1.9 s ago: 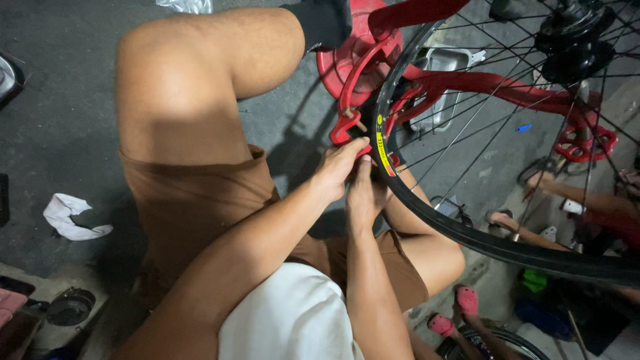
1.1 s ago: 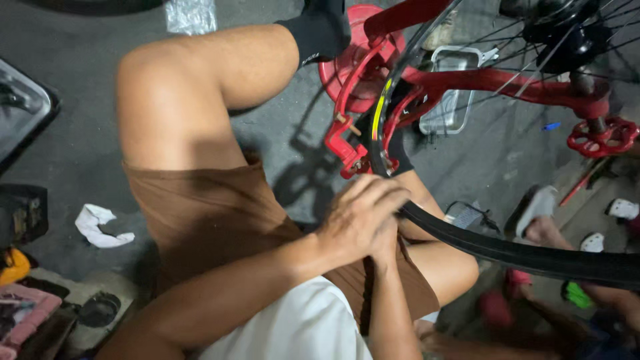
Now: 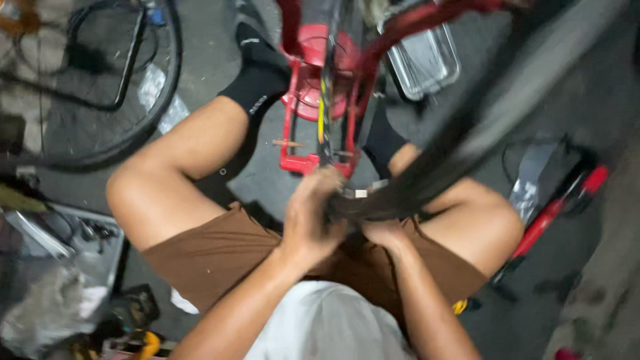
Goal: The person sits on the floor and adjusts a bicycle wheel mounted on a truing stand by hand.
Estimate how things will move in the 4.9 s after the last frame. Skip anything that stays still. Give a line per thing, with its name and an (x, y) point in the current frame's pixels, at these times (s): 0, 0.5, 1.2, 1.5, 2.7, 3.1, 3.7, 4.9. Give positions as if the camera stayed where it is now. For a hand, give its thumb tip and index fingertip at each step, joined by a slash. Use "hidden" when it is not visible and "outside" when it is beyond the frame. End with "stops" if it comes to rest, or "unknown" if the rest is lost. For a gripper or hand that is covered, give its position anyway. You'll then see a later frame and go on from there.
black bicycle wheel with yellow rim label: (440, 100) (444, 114) (464, 132) (469, 137) (472, 142) (466, 141) (459, 136) (471, 134)
small round silver spoke wrench: hidden (373, 171) (364, 154) (362, 151) (360, 143) (363, 142) (364, 134) (356, 126)
left hand: (348, 210)/(342, 179) (357, 175)/(342, 136) (363, 183)/(358, 143) (365, 181)/(362, 143) (366, 178)/(370, 137) (365, 176)/(368, 134) (356, 170)/(356, 126) (374, 180)/(373, 134)
right hand: (357, 211)/(355, 201) (375, 173)/(372, 162) (374, 156)/(369, 150) (370, 155)/(366, 150) (370, 141)/(372, 136) (373, 140)/(376, 135) (360, 140)/(361, 140) (353, 127)/(351, 116)

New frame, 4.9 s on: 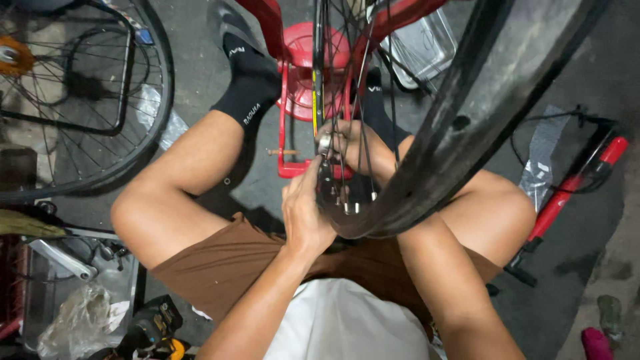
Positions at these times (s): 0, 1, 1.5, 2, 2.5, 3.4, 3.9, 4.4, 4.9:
black bicycle wheel with yellow rim label: (420, 110) (413, 113) (407, 115) (422, 112) (416, 110) (422, 108) stops
small round silver spoke wrench: (326, 144) (340, 160) (327, 165) (329, 170) (332, 158) (329, 162) (324, 161) (327, 169) (348, 147)
left hand: (342, 192)/(319, 154) (349, 201)/(320, 164) (346, 197)/(300, 153) (348, 207)/(323, 168) (348, 217)/(317, 174) (328, 197)/(313, 161) (327, 199)/(301, 152) (344, 204)/(325, 170) (344, 211)/(312, 168)
right hand: (322, 146)/(318, 137) (338, 170)/(342, 151) (330, 175)/(328, 160) (328, 172)/(321, 168) (350, 159)/(352, 152) (327, 172)/(326, 154) (320, 176)/(317, 167) (333, 168)/(319, 167) (365, 155)/(367, 145)

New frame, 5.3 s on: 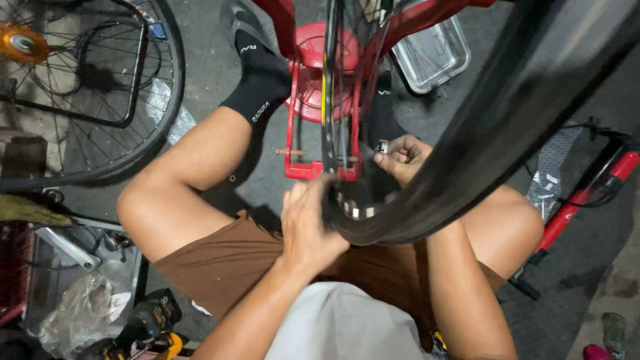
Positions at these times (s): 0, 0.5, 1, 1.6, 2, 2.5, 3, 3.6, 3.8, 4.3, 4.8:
small round silver spoke wrench: (383, 147) (376, 151) (374, 155) (338, 147) (329, 149) (333, 154) (335, 146) (336, 155) (330, 152) (330, 159) (331, 153)
left hand: (349, 212)/(332, 179) (347, 209)/(329, 177) (347, 210)/(324, 171) (332, 179)/(320, 145) (335, 182)/(310, 144) (340, 192)/(331, 150) (347, 195)/(329, 163) (343, 187)/(323, 154) (342, 189)/(315, 150) (346, 200)/(330, 156) (342, 192)/(326, 162)
right hand: (380, 157)/(388, 156) (369, 161)/(383, 163) (373, 167)/(385, 166) (341, 155)/(344, 139) (323, 158)/(322, 147) (338, 151)/(325, 147) (337, 144)/(341, 137) (335, 162)/(337, 147) (327, 160)/(334, 148) (338, 160)/(332, 155) (326, 160)/(331, 161)

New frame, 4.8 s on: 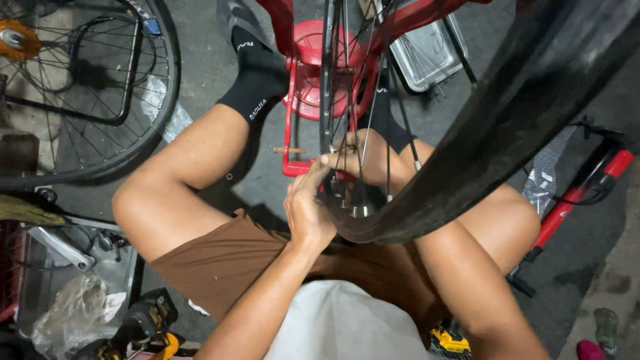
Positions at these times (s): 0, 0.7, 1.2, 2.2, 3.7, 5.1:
black bicycle wheel with yellow rim label: (436, 112) (445, 114) (448, 118) (442, 114) (449, 113) (443, 111)
small round silver spoke wrench: (333, 152) (336, 158) (363, 141) (333, 149) (333, 155) (332, 146)
left hand: (344, 191)/(328, 161) (343, 195)/(332, 157) (346, 185)/(324, 149) (342, 184)/(321, 148) (341, 190)/(330, 157) (340, 184)/(320, 144)
right hand: (328, 160)/(332, 160) (342, 151)/(341, 147) (358, 150)/(355, 133) (329, 157)/(337, 142) (346, 151)/(343, 148) (327, 157)/(332, 138)

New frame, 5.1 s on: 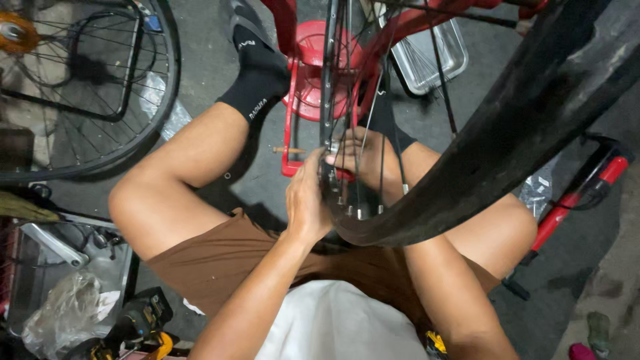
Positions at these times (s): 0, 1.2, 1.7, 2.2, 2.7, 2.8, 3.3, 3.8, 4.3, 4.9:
black bicycle wheel with yellow rim label: (446, 115) (452, 108) (444, 115) (440, 118) (435, 118) (431, 116) (431, 116) (438, 116) stops
small round silver spoke wrench: (334, 148) (333, 146) (365, 140) (344, 159) (335, 162) (332, 162) (336, 166) (334, 161) (334, 164) (334, 166)
left hand: (342, 186)/(323, 145) (350, 189)/(329, 148) (349, 191)/(324, 148) (351, 200)/(329, 161) (345, 198)/(308, 147) (344, 202)/(310, 149) (350, 204)/(334, 168) (327, 199)/(322, 165) (344, 205)/(327, 154) (346, 212)/(332, 167)
right hand: (329, 158)/(334, 140) (331, 137)/(322, 139) (371, 157)/(378, 154) (345, 171)/(342, 157) (334, 170)/(328, 161) (329, 173)/(322, 164) (338, 161)/(331, 159) (328, 167)/(344, 172) (336, 167)/(329, 169) (338, 167)/(330, 157)

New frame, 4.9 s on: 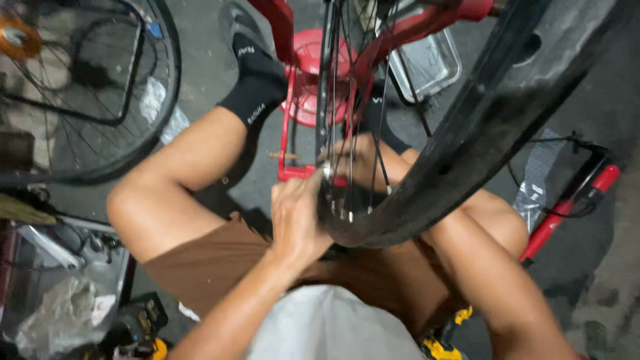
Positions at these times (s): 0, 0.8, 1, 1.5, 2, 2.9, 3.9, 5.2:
small round silver spoke wrench: (328, 170) (357, 162) (345, 160) (331, 157) (330, 162) (329, 160) (331, 163) (361, 149)
left hand: (340, 214)/(326, 170) (326, 199)/(318, 154) (339, 202)/(322, 162) (337, 193)/(319, 160) (335, 201)/(320, 162) (336, 201)/(309, 148) (321, 204)/(318, 162) (335, 197)/(311, 153)
right hand: (331, 171)/(324, 161) (358, 164)/(359, 145) (344, 168)/(343, 152) (328, 165)/(330, 149) (339, 159)/(335, 152) (328, 164)/(321, 160) (341, 169)/(338, 159) (356, 156)/(367, 160)

